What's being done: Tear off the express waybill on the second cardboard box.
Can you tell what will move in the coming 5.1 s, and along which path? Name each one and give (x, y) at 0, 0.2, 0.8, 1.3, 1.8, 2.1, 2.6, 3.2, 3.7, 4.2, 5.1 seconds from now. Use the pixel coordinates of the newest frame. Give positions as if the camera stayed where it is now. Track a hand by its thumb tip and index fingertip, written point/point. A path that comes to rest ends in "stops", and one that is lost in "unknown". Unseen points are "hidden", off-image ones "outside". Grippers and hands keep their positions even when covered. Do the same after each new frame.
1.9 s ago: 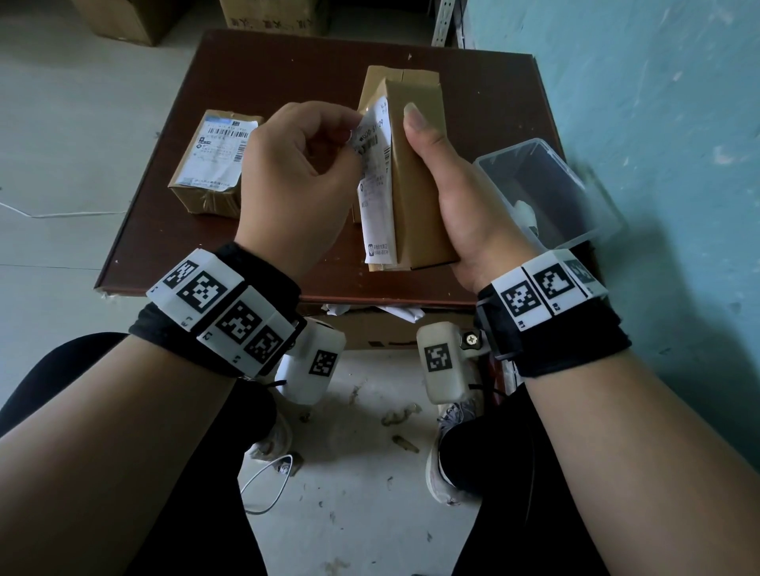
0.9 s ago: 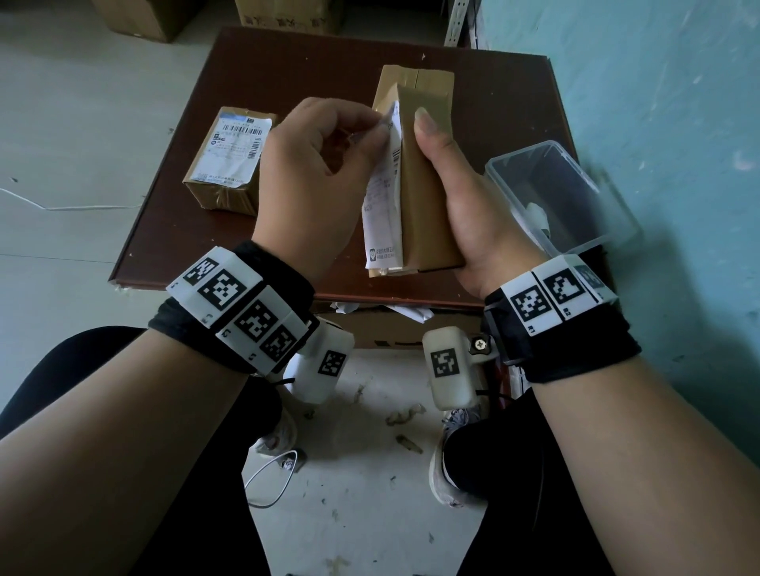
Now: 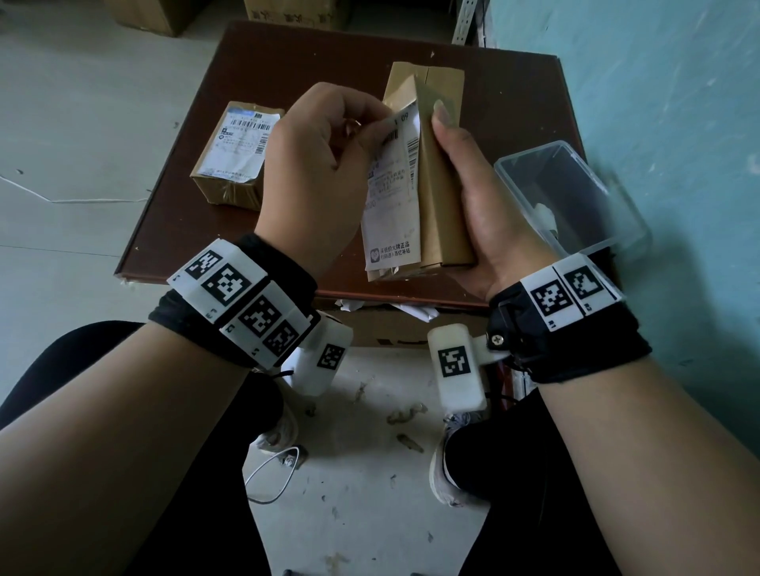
white express waybill: (392, 188) (394, 186) (397, 191) (370, 239) (386, 210) stops
left hand: (376, 121)/(377, 118) (374, 117)/(374, 117) (390, 108)/(377, 128) (363, 105)/(361, 124) (376, 120)/(380, 172) (369, 133)/(382, 168) (374, 136)/(390, 170) (373, 144)/(372, 176) (370, 147)/(365, 179) (368, 150)/(369, 176) (365, 154)/(366, 179)
right hand: (435, 125)/(383, 154) (439, 120)/(384, 144) (441, 115)/(385, 141) (413, 138)/(411, 142) (430, 134)/(447, 122) (431, 141)/(444, 124) (440, 139)/(435, 131) (443, 139)/(417, 155) (440, 138)/(404, 160) (443, 136)/(403, 158) (436, 122)/(397, 155)

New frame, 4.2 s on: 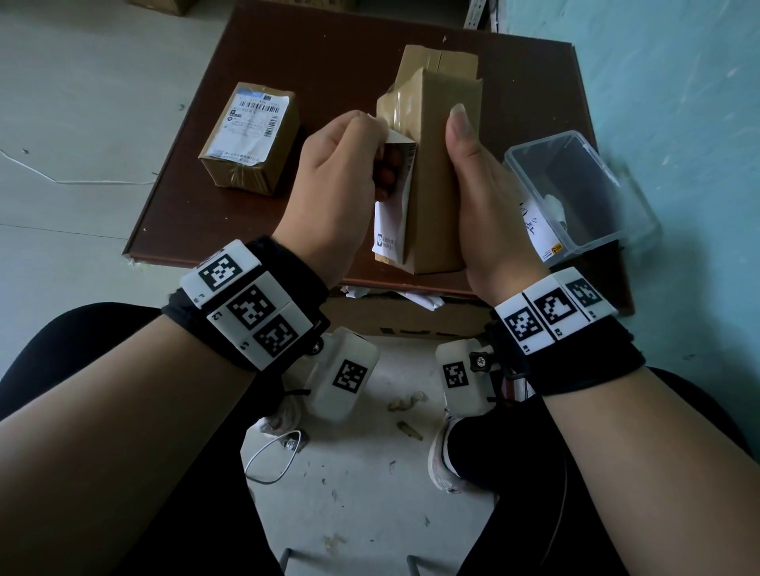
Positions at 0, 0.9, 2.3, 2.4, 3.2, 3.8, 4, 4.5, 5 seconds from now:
white express waybill: (397, 192) (396, 193) (397, 194) (397, 194) (399, 194) (399, 193) (400, 192) (401, 193) (411, 141)
left hand: (381, 134)/(382, 160) (378, 138)/(380, 163) (382, 140)/(372, 166) (382, 140)/(369, 165) (382, 138)/(377, 168) (382, 138)/(372, 168) (381, 138)/(370, 168) (381, 139)/(375, 168) (446, 155)/(405, 178)
right hand: (457, 122)/(415, 144) (452, 107)/(408, 141) (450, 121)/(407, 144) (443, 116)/(405, 144) (445, 114)/(401, 143) (448, 115)/(400, 147) (445, 114)/(399, 146) (447, 113)/(400, 146) (467, 110)/(416, 144)

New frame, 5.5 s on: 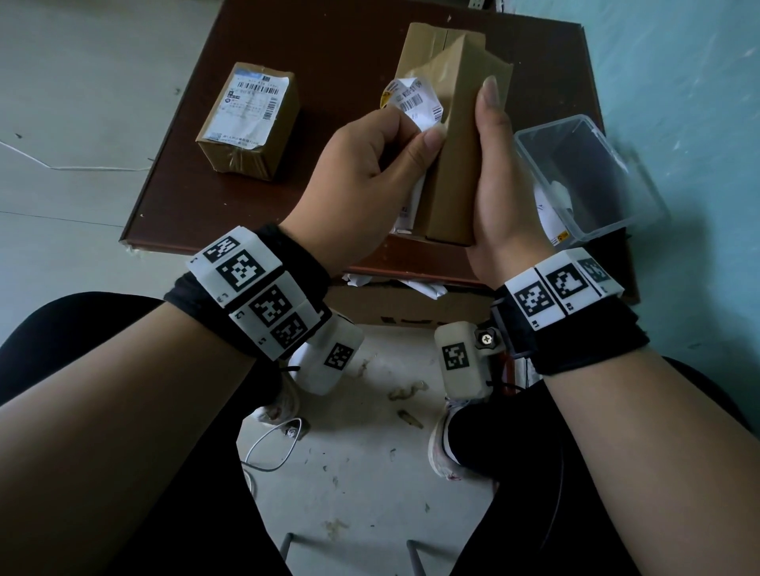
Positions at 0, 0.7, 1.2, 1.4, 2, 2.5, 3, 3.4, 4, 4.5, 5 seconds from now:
long brown cardboard box: (448, 143) (446, 141) (444, 139) (444, 138) (445, 137) (462, 127) (461, 130) (457, 130) (458, 130) (457, 130) (453, 134)
left hand: (430, 132)/(410, 167) (421, 128)/(412, 164) (415, 123)/(408, 163) (413, 125)/(407, 162) (403, 125)/(403, 158) (446, 146)/(408, 182) (428, 146)/(400, 193) (429, 145)/(403, 191) (430, 148)/(400, 194) (428, 149)/(393, 198) (426, 141)/(396, 187)
right hand: (471, 81)/(417, 124) (476, 90)/(416, 129) (475, 90)/(411, 129) (474, 89)/(412, 126) (481, 95)/(421, 125) (511, 87)/(443, 109) (516, 91)/(433, 114) (511, 89)/(416, 113) (511, 87)/(414, 106) (506, 85)/(409, 106) (495, 85)/(403, 115)

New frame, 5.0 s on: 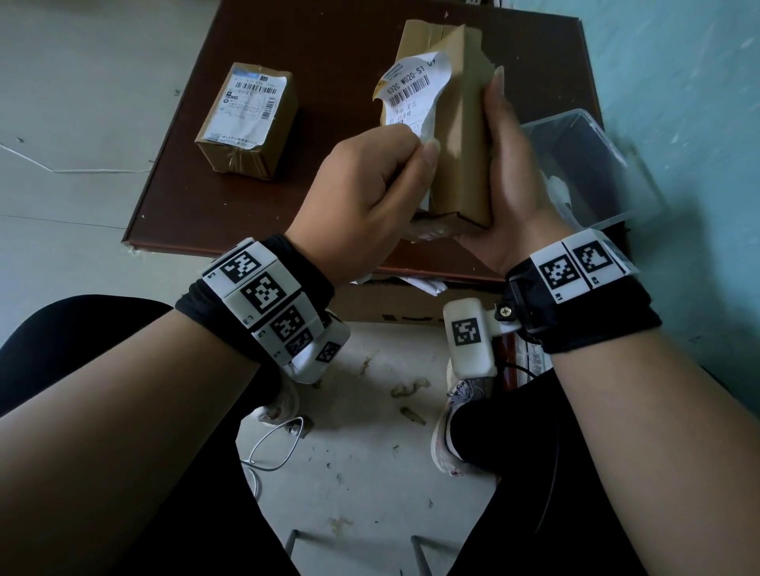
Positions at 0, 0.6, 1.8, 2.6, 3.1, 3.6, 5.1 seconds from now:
long brown cardboard box: (449, 131) (414, 114) (419, 112) (418, 111) (418, 112) (417, 113) (412, 117)
white express waybill: (412, 116) (363, 95) (371, 91) stops
left hand: (421, 139)/(392, 185) (394, 109)/(379, 173) (401, 99)/(390, 151) (396, 98)/(388, 154) (398, 98)/(391, 150) stops
right hand: (490, 82)/(399, 113) (455, 94)/(388, 120) (478, 84)/(389, 120) (479, 81)/(387, 115) (481, 81)/(385, 118) (482, 83)/(386, 123) (479, 91)/(387, 134)

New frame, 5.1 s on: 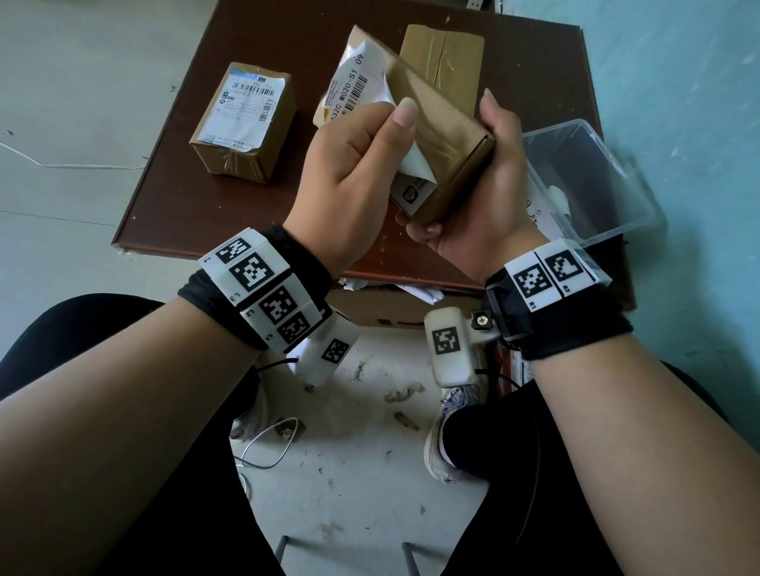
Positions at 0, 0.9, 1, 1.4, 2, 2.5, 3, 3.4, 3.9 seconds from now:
long brown cardboard box: (413, 125) (405, 97) (405, 106) (410, 112) (390, 120) (390, 123) (392, 126) (393, 130) (395, 136)
white express waybill: (368, 96) (347, 87) (350, 105) (365, 110) (369, 111) (374, 116) (378, 117) (379, 121) (381, 130)
left hand: (401, 110)/(396, 161) (358, 79)/(367, 128) (354, 71)/(367, 99) (358, 27)/(369, 164) (398, 116)/(399, 138) (404, 130)/(406, 145) (401, 129)/(395, 165) (398, 124)/(393, 167) (402, 142)/(394, 173)
right hand: (482, 100)/(387, 142) (407, 122)/(447, 64) (358, 166)/(438, 73) (383, 132)/(424, 81) (468, 87)/(388, 108) (463, 88)/(381, 125) (461, 86)/(381, 124) (463, 91)/(386, 130) (447, 86)/(380, 136)

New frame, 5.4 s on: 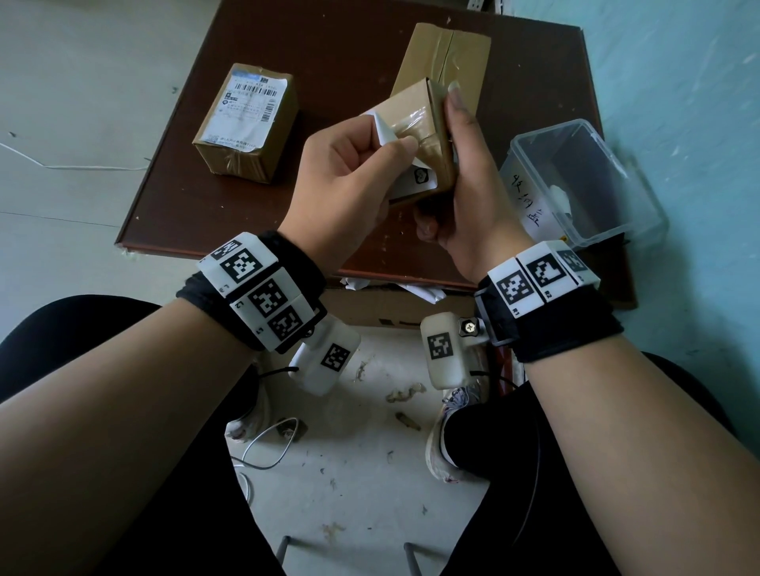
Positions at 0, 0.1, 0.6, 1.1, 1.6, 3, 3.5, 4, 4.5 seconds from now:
long brown cardboard box: (404, 140) (404, 140) (404, 140) (404, 140) (405, 142) (423, 142) (416, 165) stops
white express waybill: (387, 135) (387, 136) (386, 136) (386, 136) (386, 138) (387, 146) (390, 165) (398, 165) (398, 163)
left hand: (399, 147)/(403, 164) (399, 147)/(403, 166) (398, 149)/(401, 166) (395, 148)/(396, 175) (395, 149)/(391, 181) (374, 71)/(352, 145) (378, 107)/(361, 117) (380, 113)/(376, 120) (377, 111)/(375, 120)
right hand: (455, 97)/(390, 138) (457, 100)/(391, 144) (454, 97)/(388, 135) (451, 94)/(388, 134) (452, 96)/(390, 138) (435, 84)/(395, 115) (425, 90)/(381, 121) (449, 111)/(389, 131) (453, 107)/(381, 130)

